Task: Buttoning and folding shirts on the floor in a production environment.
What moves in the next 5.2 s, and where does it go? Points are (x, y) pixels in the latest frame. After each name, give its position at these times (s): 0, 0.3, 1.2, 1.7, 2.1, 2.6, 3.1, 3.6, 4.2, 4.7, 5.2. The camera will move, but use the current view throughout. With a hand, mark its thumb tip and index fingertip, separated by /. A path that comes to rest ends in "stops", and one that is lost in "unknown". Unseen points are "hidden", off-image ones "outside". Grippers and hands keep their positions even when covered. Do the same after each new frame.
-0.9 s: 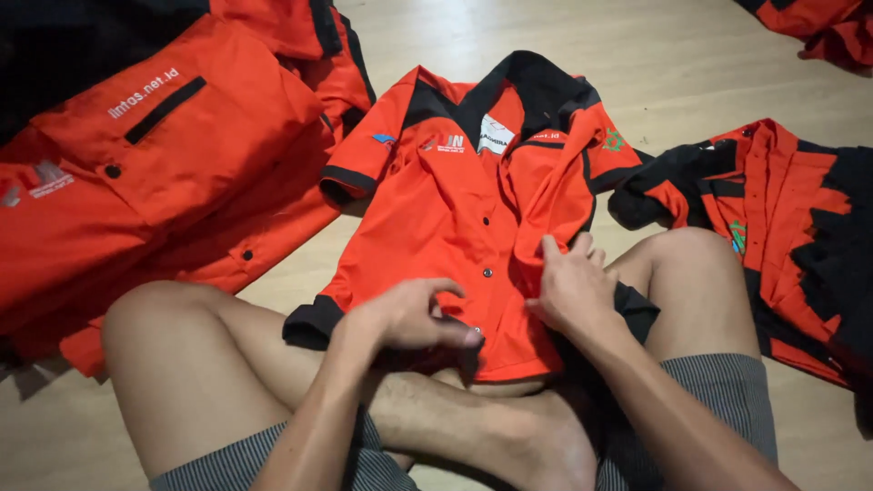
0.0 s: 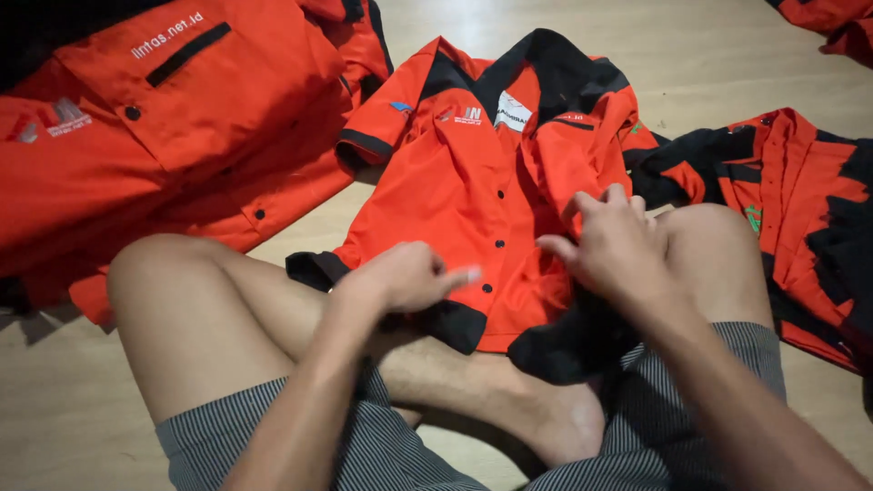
left hand: (474, 286)/(446, 303) (482, 299)/(456, 283) (417, 225)/(428, 228) (437, 234)/(438, 228) (452, 235)/(442, 232) (459, 244)/(456, 229) (473, 251)/(470, 236) (467, 242)/(464, 229) (477, 246)/(475, 229) (478, 251)/(477, 232) (475, 255)/(475, 238)
right hand: (555, 244)/(575, 223) (577, 273)/(592, 231) (570, 192)/(557, 215) (520, 247)/(524, 229) (499, 274)/(525, 263) (510, 265)/(517, 259) (487, 241)/(492, 240) (481, 246)/(493, 229) (488, 242)/(502, 226) (484, 247)/(500, 226) (478, 250)/(495, 230)

